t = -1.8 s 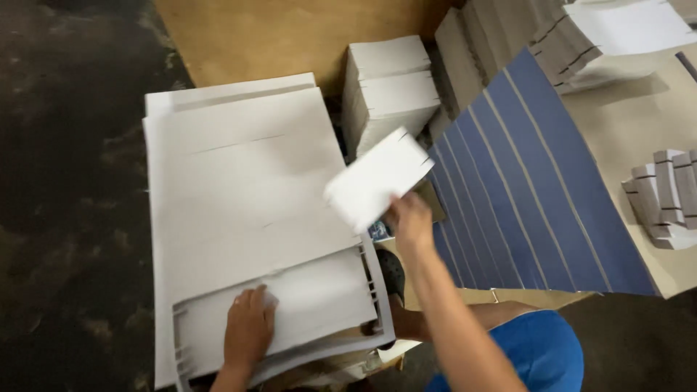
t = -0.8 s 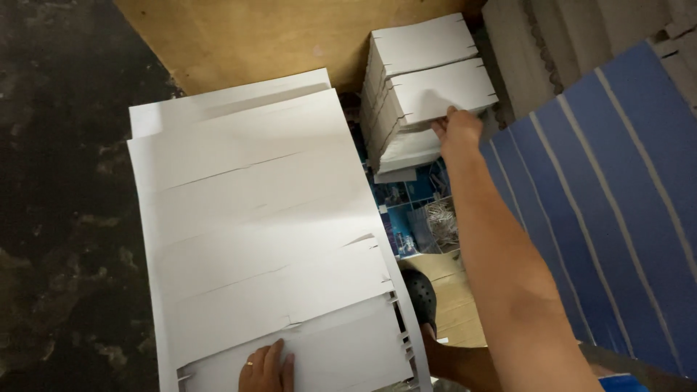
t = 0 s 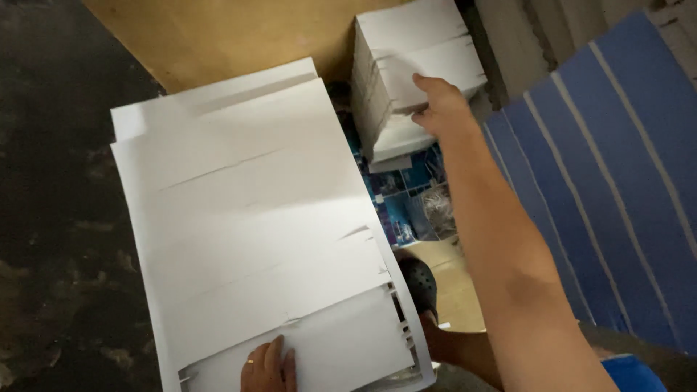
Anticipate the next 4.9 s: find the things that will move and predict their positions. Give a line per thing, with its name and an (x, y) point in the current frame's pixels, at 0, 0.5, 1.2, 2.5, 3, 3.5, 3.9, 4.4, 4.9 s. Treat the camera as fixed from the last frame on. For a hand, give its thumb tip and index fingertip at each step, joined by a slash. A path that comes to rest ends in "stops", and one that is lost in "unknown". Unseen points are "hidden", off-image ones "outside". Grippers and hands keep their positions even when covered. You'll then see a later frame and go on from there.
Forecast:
bundle of white slotted cards: (332, 279) (332, 279) (332, 279) (333, 284) (339, 277) (337, 280) (339, 275) (332, 278) (392, 268)
left hand: (291, 357)/(279, 343) (294, 355)/(284, 342) (288, 345)/(276, 331) (336, 283)/(349, 265) (337, 278)/(350, 262) (333, 278)/(345, 264) (285, 294)/(253, 277) (274, 278)/(250, 257) (267, 284)/(236, 261)
right hand: (423, 87)/(436, 98) (462, 87)/(495, 75) (429, 192)/(430, 189) (383, 223)/(383, 241) (395, 218)/(377, 232) (406, 212)/(396, 223) (369, 222)/(380, 232) (334, 243)/(355, 242) (424, 230)/(436, 238)

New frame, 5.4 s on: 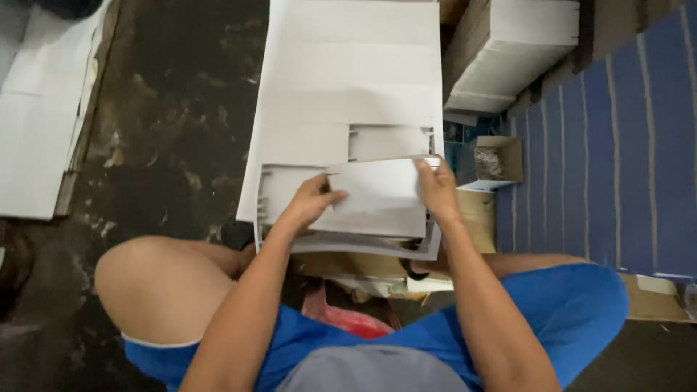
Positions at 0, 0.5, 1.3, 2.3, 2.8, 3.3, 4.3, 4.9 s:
bundle of white slotted cards: (381, 185) (354, 190) (344, 173) (367, 207) (358, 243) (357, 245) (387, 227) (364, 210)
left hand: (343, 192)/(338, 183) (328, 200)/(324, 187) (327, 167)/(326, 151) (358, 203)/(361, 186) (365, 230)/(368, 221) (365, 236)/(368, 227) (383, 217)/(380, 210) (364, 193)/(364, 189)
right hand: (420, 165)/(418, 165) (380, 196)/(390, 172) (390, 195)/(390, 179) (423, 162)/(415, 167) (400, 175)/(381, 190) (375, 199)/(380, 210) (554, 163)/(544, 162) (460, 146)/(458, 147)

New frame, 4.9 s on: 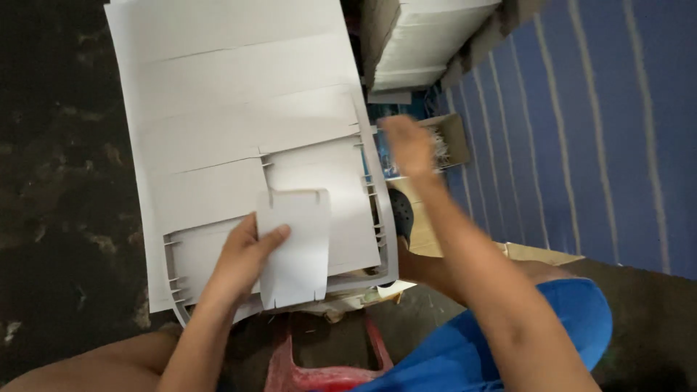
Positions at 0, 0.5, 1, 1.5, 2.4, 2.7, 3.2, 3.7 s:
bundle of white slotted cards: (294, 247) (289, 250) (436, 106) (417, 171) (420, 133) (424, 106) (412, 110) (406, 103)
left hand: (287, 231)/(289, 219) (267, 219)/(268, 209) (277, 220)/(272, 215) (277, 211)/(272, 212) (280, 206)/(276, 207) (280, 214)/(274, 214) (272, 219)/(270, 222) (250, 244)/(248, 246)
right hand: (389, 125)/(387, 126) (309, 247)/(309, 227) (445, 124)/(444, 117) (430, 177)/(435, 169) (430, 143)/(429, 141) (420, 106)/(421, 109) (408, 117)/(417, 125) (397, 126)/(405, 126)

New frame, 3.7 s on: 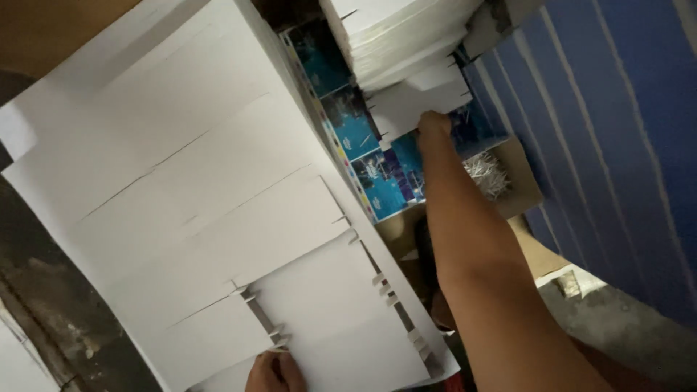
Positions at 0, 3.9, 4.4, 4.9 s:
bundle of white slotted cards: (419, 101) (432, 108) (424, 110) (383, 139)
right hand: (415, 133)/(425, 129) (421, 139)/(430, 128) (419, 131)/(424, 116) (391, 111)/(387, 101)

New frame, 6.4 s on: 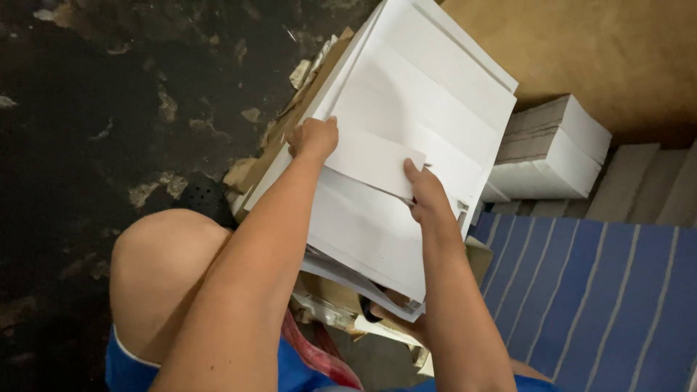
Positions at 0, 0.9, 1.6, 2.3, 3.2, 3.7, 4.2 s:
bundle of white slotted cards: (372, 161) (375, 150) (399, 198) (397, 194) (461, 211) (436, 226) (449, 227)
left hand: (333, 118)/(316, 127) (328, 106)/(324, 125) (333, 118)/(322, 133) (375, 187)/(372, 168) (461, 218)/(457, 191) (452, 205)/(440, 198) (457, 217)/(442, 206)
right hand: (408, 161)/(404, 165) (419, 142)/(414, 164) (441, 194)/(432, 205) (414, 219)/(424, 205) (467, 233)/(478, 223) (468, 213)/(469, 194) (477, 208)/(467, 203)

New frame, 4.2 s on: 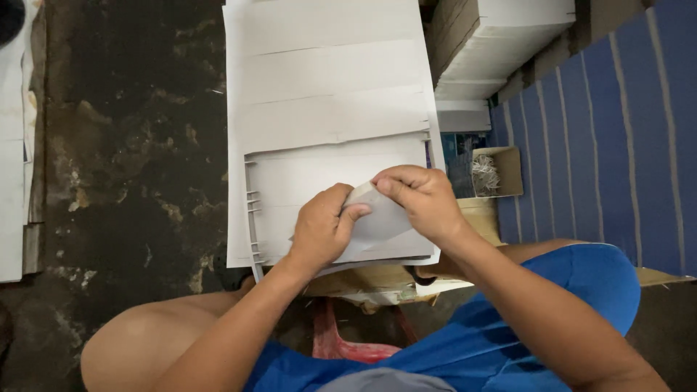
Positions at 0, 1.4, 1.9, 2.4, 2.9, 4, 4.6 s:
bundle of white slotted cards: (374, 215) (387, 228) (384, 229) (359, 203) (353, 199) (353, 205) (353, 206)
left hand: (367, 206)/(353, 202) (369, 217)/(365, 206) (370, 218)/(364, 208) (341, 176)/(341, 179) (340, 173)/(334, 176) (335, 171)/(335, 179) (346, 176)/(341, 181)
right hand: (381, 185)/(375, 183) (436, 170)/(431, 175) (390, 185)/(389, 195) (432, 162)/(420, 170) (409, 157)/(395, 172) (412, 171)/(402, 180) (528, 175)/(527, 162)

